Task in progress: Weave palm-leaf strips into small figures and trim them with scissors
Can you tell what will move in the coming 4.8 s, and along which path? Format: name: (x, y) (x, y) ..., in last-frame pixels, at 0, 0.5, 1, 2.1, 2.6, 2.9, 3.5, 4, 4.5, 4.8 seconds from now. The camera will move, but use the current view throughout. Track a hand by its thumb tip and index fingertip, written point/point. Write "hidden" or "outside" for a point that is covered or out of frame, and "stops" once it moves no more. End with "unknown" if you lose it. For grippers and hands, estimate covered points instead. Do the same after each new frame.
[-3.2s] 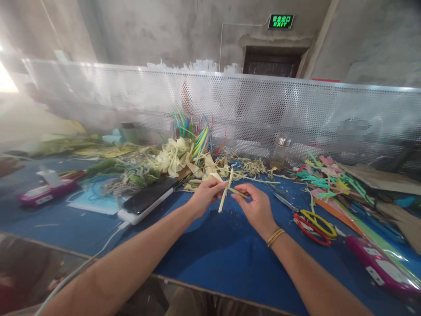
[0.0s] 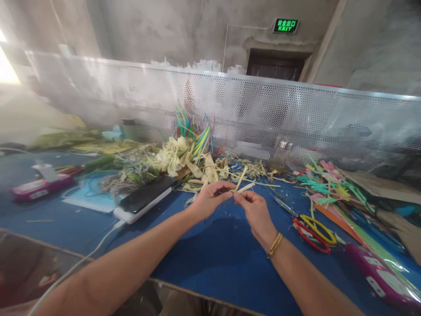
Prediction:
pale woven palm-leaf figure: (236, 191) (231, 189) (226, 182) (234, 192) (231, 191) (227, 188) (231, 194) stops
left hand: (235, 196)/(236, 190) (232, 191)/(232, 186) (226, 182)/(223, 182) (237, 198)/(233, 191) (233, 195)/(229, 190) (228, 190)/(225, 186) (232, 194)/(228, 192) (231, 195)/(228, 192) stops
right hand: (235, 194)/(236, 202) (232, 195)/(230, 198) (233, 197)/(236, 209) (237, 192)/(237, 199) (234, 195)/(243, 186) (235, 197)/(230, 193) (232, 196)/(230, 196) (231, 197)/(230, 200) (232, 197)/(232, 202) (233, 198)/(234, 204)

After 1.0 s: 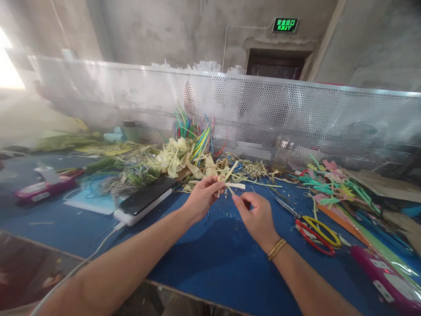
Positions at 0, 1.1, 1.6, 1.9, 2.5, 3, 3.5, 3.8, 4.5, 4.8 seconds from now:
pale woven palm-leaf figure: (226, 183) (235, 193) (231, 192) (228, 190) (231, 195) stops
left hand: (226, 183)/(223, 183) (238, 199)/(233, 192) (233, 197)/(230, 191) (228, 191)/(226, 187) (232, 196)/(228, 193) (231, 196)/(229, 193) (233, 197)/(228, 194) (233, 196)/(229, 196) stops
right hand: (234, 198)/(237, 210) (238, 193)/(238, 200) (234, 196)/(243, 187) (236, 199)/(230, 194) (233, 198)/(231, 197) (231, 198)/(231, 202) (232, 198)/(233, 203) stops

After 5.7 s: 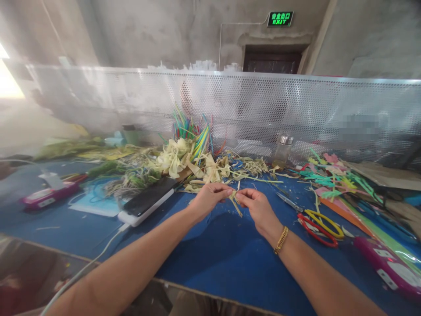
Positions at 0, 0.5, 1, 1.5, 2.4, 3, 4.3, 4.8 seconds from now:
left hand: (236, 193)/(236, 193) (235, 191)/(236, 189) (234, 190)/(235, 184) (237, 198)/(238, 192) (235, 190)/(233, 193) (232, 185)/(228, 193) (235, 189)/(237, 189) (238, 196)/(236, 189)
right hand: (235, 195)/(236, 198) (235, 194)/(236, 198) (236, 193)/(237, 192) (236, 193)/(237, 194) (232, 195)/(234, 191) (235, 194)/(239, 193) (236, 192)/(238, 195) (242, 188)/(241, 188)

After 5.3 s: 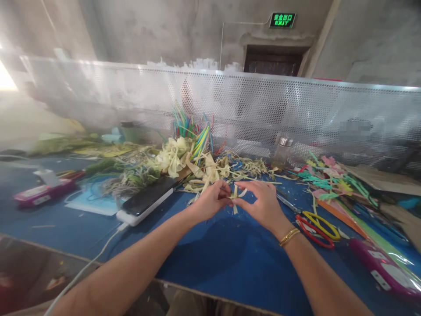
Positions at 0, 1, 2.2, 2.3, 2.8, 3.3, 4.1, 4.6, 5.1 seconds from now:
pale woven palm-leaf figure: (234, 197) (239, 197) (242, 187) (237, 187) (235, 188) (229, 190) (241, 182) (232, 193) (229, 196)
left hand: (236, 202)/(229, 194) (234, 196)/(232, 197) (238, 201)/(237, 185) (237, 193)/(237, 185) (239, 196)/(237, 185) (237, 194)/(235, 193) (226, 180)/(232, 181) (235, 191)/(235, 193) (237, 196)/(235, 197)
right hand: (235, 199)/(236, 187) (230, 203)/(230, 189) (247, 183)/(244, 185) (243, 185)/(240, 186) (241, 189)/(241, 192) (241, 192)/(242, 194) (248, 186)/(249, 186) (242, 190)/(240, 185) (238, 192)/(237, 193)

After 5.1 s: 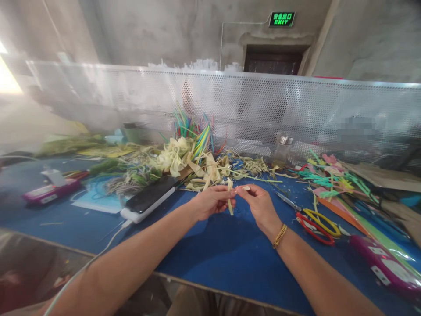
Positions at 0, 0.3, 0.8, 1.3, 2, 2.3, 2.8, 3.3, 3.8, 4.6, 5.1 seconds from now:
pale woven palm-leaf figure: (230, 193) (231, 194) (234, 181) (233, 191) (231, 198) (232, 189) (237, 194) (234, 200) (235, 189) (235, 197) (235, 194)
left hand: (238, 193)/(235, 195) (236, 198)/(234, 199) (226, 179)/(232, 178) (235, 191)/(238, 189) (237, 198)/(234, 195) (233, 191)/(230, 180) (238, 191)/(239, 192) (238, 203)/(234, 199) (236, 195)/(236, 189) (238, 197)/(238, 198) (236, 192)/(237, 194)
right hand: (238, 189)/(237, 190) (243, 187)/(242, 188) (248, 184)/(248, 184) (246, 184)/(240, 187) (240, 189)/(245, 198) (242, 187)/(245, 196) (240, 189)/(240, 191) (240, 191)/(243, 197) (245, 188)/(246, 193) (239, 189)/(241, 195) (243, 188)/(247, 194)

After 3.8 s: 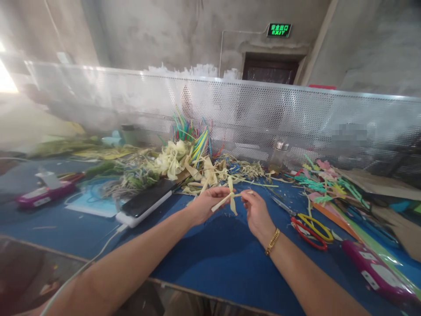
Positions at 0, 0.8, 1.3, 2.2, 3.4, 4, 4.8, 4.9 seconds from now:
pale woven palm-leaf figure: (232, 194) (231, 202) (231, 199) (231, 188) (230, 198) (233, 211) (236, 193) (235, 193)
left hand: (232, 200)/(232, 194) (234, 203)/(234, 203) (232, 197)/(233, 199) (227, 188)/(230, 189) (233, 196)/(234, 197) (238, 208)/(237, 212) (226, 188)/(229, 188) (232, 195)/(234, 192)
right hand: (241, 193)/(242, 198) (235, 194)/(237, 200) (239, 193)/(243, 199) (238, 193)/(241, 193) (239, 193)/(240, 196) (234, 202)/(237, 206) (244, 188)/(245, 192) (242, 190)/(243, 194)

